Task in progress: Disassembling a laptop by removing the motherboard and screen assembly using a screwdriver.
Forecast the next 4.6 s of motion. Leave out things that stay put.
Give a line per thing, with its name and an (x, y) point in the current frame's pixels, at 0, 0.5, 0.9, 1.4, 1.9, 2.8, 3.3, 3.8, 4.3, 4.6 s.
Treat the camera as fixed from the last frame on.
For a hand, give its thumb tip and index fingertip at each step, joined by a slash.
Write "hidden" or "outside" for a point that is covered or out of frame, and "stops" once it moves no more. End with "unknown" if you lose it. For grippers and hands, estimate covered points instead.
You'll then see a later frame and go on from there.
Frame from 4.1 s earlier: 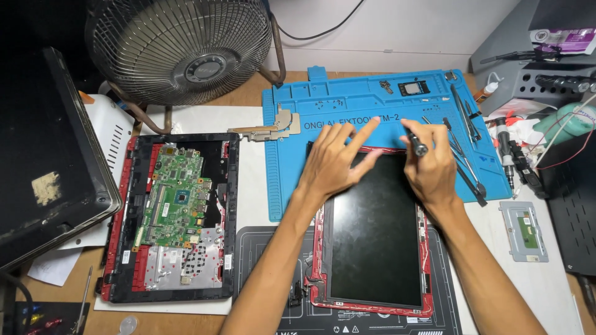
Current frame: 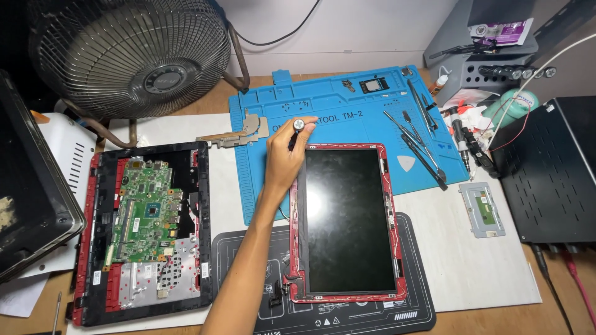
black and silver precision screwdriver: (295, 133) (294, 132) (295, 133) (299, 131) (313, 124) (334, 114) (337, 111) (330, 116) (323, 114) (312, 124)
left hand: (312, 123)/(318, 118) (310, 121)/(316, 116) (310, 125)/(316, 118) (308, 128)/(314, 119) (303, 137)/(300, 104) (291, 132)/(284, 151) (285, 139)/(287, 142) (286, 140)/(292, 134) stops

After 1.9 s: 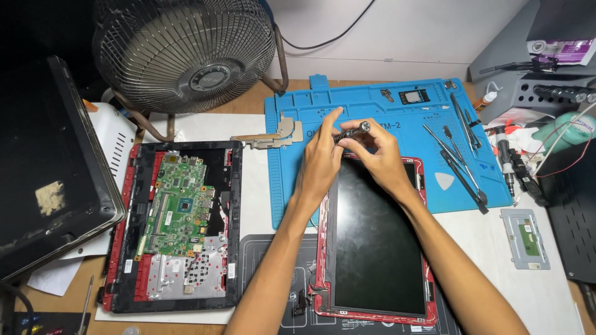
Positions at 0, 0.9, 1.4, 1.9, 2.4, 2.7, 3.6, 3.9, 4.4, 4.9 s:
black and silver precision screwdriver: (352, 132) (373, 123) (376, 120) (370, 124) (364, 122) (352, 131) (355, 130) (360, 126) (351, 132) (350, 128)
left hand: (340, 144)/(341, 110) (326, 138)/(317, 156) (321, 144)/(322, 148) (321, 146)/(328, 139) (321, 142)/(327, 139) (324, 143)/(328, 140) (324, 143)/(331, 141) (323, 144)/(331, 141) (324, 144)/(334, 144) (328, 146)/(335, 143)
right hand: (341, 140)/(341, 124) (374, 121)/(369, 115) (378, 117)/(373, 114) (370, 122)/(365, 115) (362, 125)/(372, 101) (348, 137)/(363, 113) (349, 136)/(369, 113) (356, 130)/(377, 109) (346, 137)/(363, 117) (343, 137)/(358, 111)

